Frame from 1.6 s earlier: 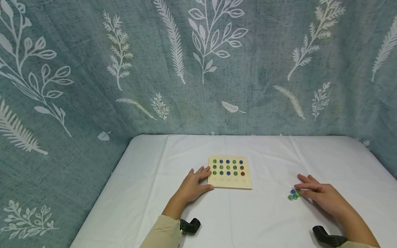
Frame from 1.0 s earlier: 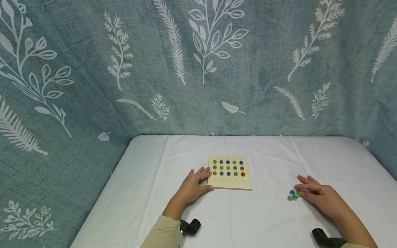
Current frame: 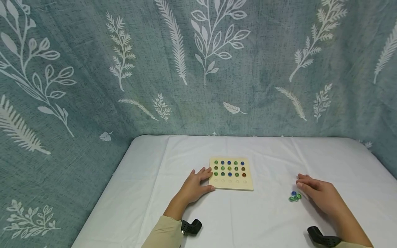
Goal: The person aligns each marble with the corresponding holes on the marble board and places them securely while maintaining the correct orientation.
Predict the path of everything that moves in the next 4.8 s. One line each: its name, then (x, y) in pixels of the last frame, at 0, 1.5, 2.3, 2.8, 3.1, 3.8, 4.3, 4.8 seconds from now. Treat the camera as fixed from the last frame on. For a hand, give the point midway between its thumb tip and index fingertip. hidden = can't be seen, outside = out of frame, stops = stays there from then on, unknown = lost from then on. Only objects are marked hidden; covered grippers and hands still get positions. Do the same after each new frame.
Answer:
reddish-brown glass marble: (297, 183) (245, 181) stops
right hand: (296, 177) (246, 179) (246, 179) (246, 179) (248, 178) (288, 174) (296, 189) (296, 192)

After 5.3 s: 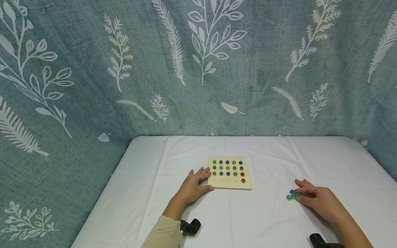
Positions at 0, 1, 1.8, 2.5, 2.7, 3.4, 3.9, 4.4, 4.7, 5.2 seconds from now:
green glass marble: (298, 195) (295, 185) (244, 179) (237, 179) stops
right hand: (293, 192) (292, 180) (245, 177) (239, 178) (239, 178) (239, 179) (239, 178) (251, 171) (273, 169) (292, 180)

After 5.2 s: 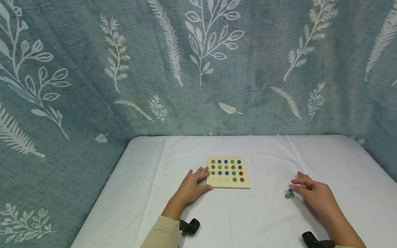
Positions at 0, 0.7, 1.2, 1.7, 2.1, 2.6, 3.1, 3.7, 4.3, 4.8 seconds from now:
blue glass marble: (290, 191) (290, 191) (290, 191) (289, 188) (289, 188) (289, 187) (248, 176) (228, 178) (227, 180) (227, 181)
right hand: (290, 179) (289, 185) (288, 186) (288, 184) (288, 184) (288, 182) (251, 174) (230, 176) (228, 179) (228, 179)

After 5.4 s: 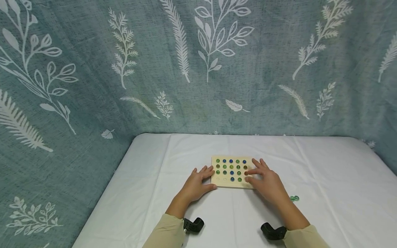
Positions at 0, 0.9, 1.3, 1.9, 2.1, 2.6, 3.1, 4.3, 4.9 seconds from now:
green glass marble: (297, 198) (297, 198) (297, 198) (297, 198) (297, 198) (297, 198) (297, 197) (231, 177) (226, 178)
right hand: (249, 174) (295, 187) (293, 192) (293, 194) (293, 194) (293, 194) (293, 193) (232, 176) (227, 177)

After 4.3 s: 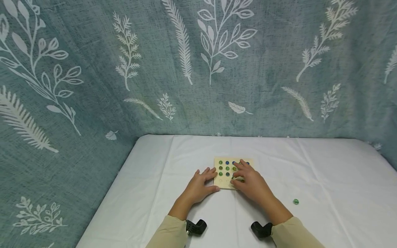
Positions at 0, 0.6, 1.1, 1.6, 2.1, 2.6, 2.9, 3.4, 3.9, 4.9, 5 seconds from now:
green glass marble: (296, 202) (296, 202) (296, 202) (296, 202) (296, 202) (296, 202) (296, 202) (296, 201) (291, 194) (224, 179) (223, 179)
right hand: (235, 178) (229, 179) (230, 179) (255, 174) (286, 184) (293, 193) (294, 195) (293, 197) (288, 192) (225, 179) (225, 179)

